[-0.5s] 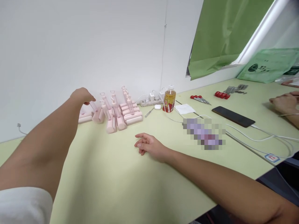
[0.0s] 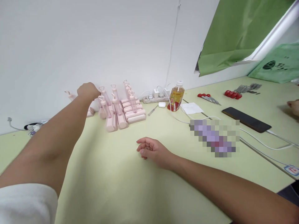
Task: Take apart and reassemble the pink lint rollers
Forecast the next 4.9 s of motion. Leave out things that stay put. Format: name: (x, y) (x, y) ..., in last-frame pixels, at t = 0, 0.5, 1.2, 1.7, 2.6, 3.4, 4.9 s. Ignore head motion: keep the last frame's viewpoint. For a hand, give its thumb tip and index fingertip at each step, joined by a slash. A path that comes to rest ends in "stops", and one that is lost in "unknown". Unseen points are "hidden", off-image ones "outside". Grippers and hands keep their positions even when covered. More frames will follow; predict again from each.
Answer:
pink lint roller frame: (90, 112) (90, 112) (84, 112) (96, 122) (129, 150) (111, 140) (137, 164)
translucent pink roller cover: hidden hidden hidden hidden (136, 173) (149, 133) (153, 151)
white adhesive roll: hidden hidden hidden hidden hidden (118, 139) (138, 156)
clear handle tube: (78, 102) (78, 102) (73, 100) (81, 112) (107, 152) (89, 148) (132, 191)
pink heart-loop handle cap: (69, 95) (67, 93) (64, 92) (68, 107) (83, 161) (60, 165) outside
left hand: (101, 97)/(95, 96) (75, 91)/(65, 96) (84, 104)/(77, 108) unknown
right hand: (139, 152)/(137, 144) (139, 153)/(138, 147) (140, 153)/(138, 149) (136, 153)/(135, 145) (136, 157)/(136, 147) (153, 131)/(149, 121) (139, 159)/(130, 150)

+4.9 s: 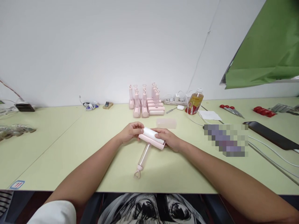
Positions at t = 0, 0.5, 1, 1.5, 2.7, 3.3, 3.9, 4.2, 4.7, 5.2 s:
white adhesive roll: (153, 135) (148, 134) (148, 132) (155, 126) (153, 129) (151, 127) (150, 125) (150, 124) (136, 118) (132, 118)
pink heart-loop handle cap: (138, 172) (136, 173) (134, 173) (150, 175) stops
left hand: (145, 132)/(144, 129) (141, 132)/(139, 129) (142, 130)/(138, 129) (143, 132)/(142, 129) (145, 132)/(143, 126) (138, 127)/(139, 125) (143, 125)/(142, 125) (143, 125)/(142, 125) (133, 117)/(131, 116) (131, 119)/(130, 112)
right hand: (154, 136)/(147, 131) (150, 136)/(144, 132) (149, 133)/(145, 129) (154, 129)/(153, 122) (158, 129)/(153, 125) (157, 126)/(154, 123) (158, 128)/(153, 123) (158, 127)/(157, 122) (159, 127)/(155, 125) (157, 131)/(153, 130)

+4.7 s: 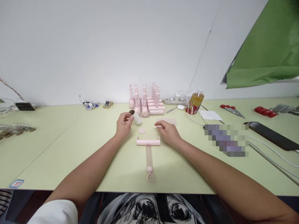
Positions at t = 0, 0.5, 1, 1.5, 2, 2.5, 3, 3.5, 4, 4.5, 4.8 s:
pink lint roller frame: (148, 142) (148, 142) (148, 144) (148, 143) (143, 133) (146, 136) (146, 138) (145, 140) (144, 134) (135, 135) (132, 135)
round pink end cap: (158, 127) (155, 130) (153, 133) (151, 126) stops
clear handle tube: (149, 156) (149, 156) (147, 159) (146, 156) (151, 137) (154, 136) (154, 137) (153, 140) (162, 124) (155, 129) (154, 130)
left hand: (133, 116)/(131, 115) (130, 118)/(130, 111) (150, 145)/(144, 142) (150, 141)/(148, 137) (147, 133)/(142, 133) (149, 137)/(149, 135) (150, 138)/(150, 135) (150, 141)/(149, 136) (144, 137)/(145, 137) (133, 133)/(137, 134) (142, 135)/(147, 128)
right hand: (159, 127)/(155, 124) (157, 131)/(153, 130) (159, 132)/(152, 131) (159, 133)/(150, 130) (154, 137)/(154, 138) (155, 142)/(151, 139) (155, 143)/(152, 140) (155, 146)/(154, 144) (160, 131)/(162, 131) (157, 135)/(156, 133) (155, 137)/(157, 139)

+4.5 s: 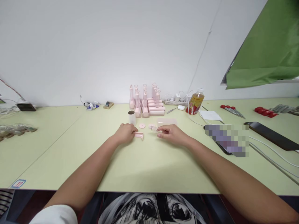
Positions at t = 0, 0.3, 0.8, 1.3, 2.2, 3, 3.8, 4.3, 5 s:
white adhesive roll: (132, 118) (132, 118) (132, 118) (132, 118) (132, 118) (132, 118) (132, 118) (133, 117) (162, 115)
clear handle tube: (156, 129) (155, 131) (151, 135) (151, 135) (158, 139) (156, 135) stops
pink heart-loop handle cap: hidden hidden (157, 135) (157, 135) (174, 131) stops
left hand: (134, 134)/(137, 134) (143, 135)/(148, 129) (150, 137)/(149, 134) (154, 139)/(153, 135) (163, 140)/(160, 138) (114, 113)/(115, 116) (121, 114)/(123, 109) (130, 116)/(130, 115) (143, 124)/(143, 119)
right hand: (158, 135)/(157, 133) (156, 137)/(157, 139) (154, 133)/(161, 140) (155, 134)/(160, 140) (172, 133)/(177, 135) (180, 120)/(182, 125) (183, 115)/(182, 115) (174, 116)/(173, 114) (167, 124)/(167, 115)

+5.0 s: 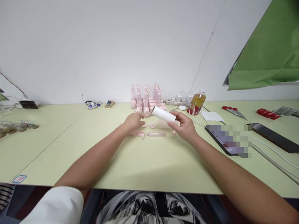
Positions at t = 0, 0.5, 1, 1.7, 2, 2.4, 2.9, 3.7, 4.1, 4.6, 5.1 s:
white adhesive roll: (164, 114) (160, 120) (157, 123) (156, 124) (155, 123) (139, 114) (133, 111) (147, 120) (149, 120) (156, 141) (154, 140)
round pink end cap: (143, 125) (143, 116) (145, 120) (144, 124) (143, 121) hidden hidden hidden hidden hidden hidden
round pink end cap: (152, 126) (152, 126) (152, 126) (152, 126) (152, 126) (152, 126) (151, 123) (159, 121) (160, 121) hidden hidden
left hand: (144, 124)/(144, 119) (145, 117)/(144, 115) (146, 124)/(144, 118) (146, 127)/(145, 122) (145, 124)/(144, 119) (132, 114)/(128, 111) (127, 111)/(123, 111) (140, 119)/(136, 118) (142, 120)/(138, 120) (150, 135)/(145, 139) (146, 133)/(143, 136)
right hand: (168, 123)/(169, 115) (166, 126)/(165, 118) (164, 129)/(162, 120) (162, 131)/(160, 122) (161, 130)/(159, 121) (153, 116)/(151, 113) (152, 125)/(152, 124) (159, 125)/(159, 121) (159, 124)/(159, 120) (164, 139)/(169, 142) (165, 134)/(171, 137)

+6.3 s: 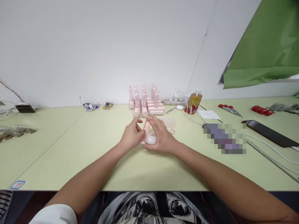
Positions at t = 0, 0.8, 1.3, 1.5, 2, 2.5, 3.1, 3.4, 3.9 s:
pink lint roller frame: (146, 130) (138, 126) (132, 125) (133, 126) (133, 125) (136, 127) (142, 130) (146, 128) (154, 119)
white adhesive roll: (151, 139) (151, 139) (151, 145) (149, 147) (152, 150) (150, 136) (149, 130) (153, 129) (159, 121)
left hand: (144, 132)/(143, 124) (138, 126)/(140, 118) (131, 124)/(137, 119) (131, 125)/(137, 120) (132, 124)/(137, 119) (136, 127)/(140, 118) (144, 129)/(146, 118) (147, 127)/(147, 120) (156, 160)/(156, 154)
right hand: (144, 146)/(146, 117) (154, 138)/(148, 128) (161, 162)/(142, 140) (158, 160)/(139, 140) (163, 163)/(142, 143) (150, 152)/(146, 127) (147, 145)/(148, 121) (149, 144)/(149, 122) (154, 133)/(158, 115)

